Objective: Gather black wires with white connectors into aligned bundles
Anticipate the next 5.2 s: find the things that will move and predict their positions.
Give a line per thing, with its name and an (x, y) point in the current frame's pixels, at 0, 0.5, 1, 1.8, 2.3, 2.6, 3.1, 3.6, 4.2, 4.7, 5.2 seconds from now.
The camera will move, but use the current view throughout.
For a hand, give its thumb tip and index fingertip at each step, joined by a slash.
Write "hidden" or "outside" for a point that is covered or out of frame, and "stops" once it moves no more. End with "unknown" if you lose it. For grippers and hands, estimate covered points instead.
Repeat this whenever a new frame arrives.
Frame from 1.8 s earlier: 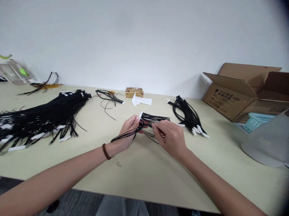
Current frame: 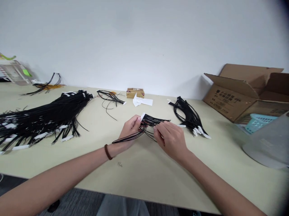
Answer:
black wire harness with white connectors: (145, 125) (146, 125) (146, 125) (146, 125) (148, 127) (149, 127) (149, 127) (189, 104) (183, 107) (187, 112) (187, 112)
left hand: (143, 119)/(143, 125) (143, 119)/(143, 125) (143, 119)/(144, 126) (143, 119)/(144, 126) (146, 121)/(145, 129) (147, 122)/(145, 130) (146, 121)/(147, 126) (149, 132)/(154, 121) (148, 134)/(154, 130) (114, 106)/(116, 106) (67, 104)/(69, 98)
right hand: (155, 128)/(158, 137) (155, 128)/(158, 137) (154, 129)/(156, 137) (154, 129)/(156, 137) (153, 128)/(155, 134) (153, 129)/(154, 135) (153, 127)/(154, 123) (207, 98)/(205, 100) (191, 113)/(184, 103) (172, 119)/(164, 115) (164, 124)/(157, 123)

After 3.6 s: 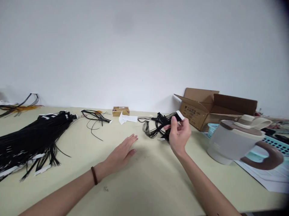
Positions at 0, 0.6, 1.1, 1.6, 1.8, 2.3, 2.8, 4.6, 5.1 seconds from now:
black wire harness with white connectors: hidden hidden hidden hidden hidden (40, 130) (23, 120) (0, 67) (31, 99)
left hand: (135, 150)/(138, 139) (134, 152)/(139, 147) (101, 127)/(103, 127) (48, 129)/(52, 123) (50, 128)/(60, 121) (59, 122)/(65, 123) (49, 108)/(46, 110) outside unknown
right hand: (172, 118)/(172, 119) (167, 129)/(161, 121) (153, 136)/(146, 133) (148, 141)/(141, 140) (147, 142)/(141, 142) (147, 142)/(140, 143) (147, 143)/(140, 144) (145, 147)/(139, 151) (144, 148)/(138, 152)

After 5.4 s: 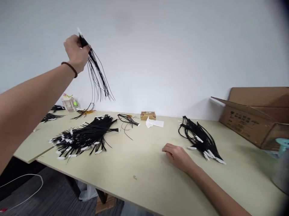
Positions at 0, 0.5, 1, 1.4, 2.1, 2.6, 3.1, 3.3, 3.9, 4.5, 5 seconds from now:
black wire harness with white connectors: (105, 120) (124, 149) (155, 167) (156, 173) (161, 177) stops
right hand: (169, 151)/(163, 154) (167, 150)/(161, 151) (164, 142)/(162, 147) (162, 142)/(166, 149) (162, 145)/(164, 151) (162, 146)/(164, 152) (162, 146)/(163, 153) (162, 145)/(164, 153) (163, 147)/(166, 154) (164, 147)/(168, 153) (164, 152)/(165, 152)

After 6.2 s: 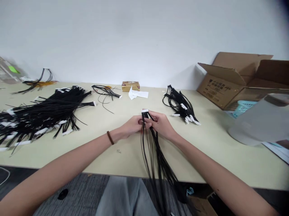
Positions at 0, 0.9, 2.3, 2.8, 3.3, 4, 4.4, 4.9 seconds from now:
black wire harness with white connectors: (154, 147) (138, 124) (126, 122) (126, 121) (133, 134) (140, 143) (142, 138) (141, 138)
left hand: (153, 126)/(153, 125) (119, 97)/(118, 97) (107, 91)/(106, 100) (113, 95)/(109, 102) (138, 105)/(136, 118) (145, 111)/(148, 125) (147, 111)/(148, 120) (150, 116)/(153, 107)
right hand: (145, 119)/(144, 120) (146, 121)/(142, 111) (153, 132)/(154, 129) (164, 102)/(164, 104) (163, 102)/(161, 106) (147, 111)/(145, 111) (151, 110)/(153, 110) (145, 114)/(147, 115)

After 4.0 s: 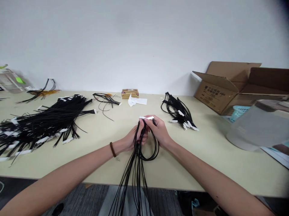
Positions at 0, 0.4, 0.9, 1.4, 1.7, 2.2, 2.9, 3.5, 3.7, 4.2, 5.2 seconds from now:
black wire harness with white connectors: (139, 150) (141, 145) (140, 145) (138, 146) (140, 146) (137, 146) (134, 138) (144, 143) (144, 139) stops
left hand: (144, 119)/(147, 132) (145, 119)/(147, 127) (149, 123)/(151, 115) (143, 120)/(140, 127) (144, 120)/(144, 128) (145, 123)/(143, 130) (135, 115)/(134, 116) (145, 124)/(146, 129) (141, 119)/(141, 121) (140, 120)/(139, 120) (138, 117)/(139, 122)
right hand: (145, 119)/(144, 119) (150, 117)/(151, 117) (144, 122)/(146, 122) (141, 126)/(142, 122) (140, 129)/(141, 122) (140, 131)/(140, 120) (152, 119)/(157, 122) (159, 111)/(158, 107) (158, 113)/(159, 103) (145, 128)/(141, 128) unknown

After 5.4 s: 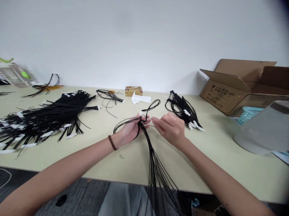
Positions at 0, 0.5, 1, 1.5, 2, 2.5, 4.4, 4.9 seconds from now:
left hand: (142, 115)/(143, 119) (142, 114)/(144, 119) (142, 114)/(144, 119) (143, 115)/(146, 119) (145, 118)/(149, 121) (147, 121)/(149, 124) (141, 117)/(143, 119) (140, 114)/(142, 117)
right hand: (156, 120)/(152, 120) (154, 121)/(153, 121) (154, 121)/(153, 120) (155, 121)/(153, 121) (152, 122)/(151, 123) (152, 123)/(151, 127) (183, 102)/(179, 100) (154, 122)/(155, 126)

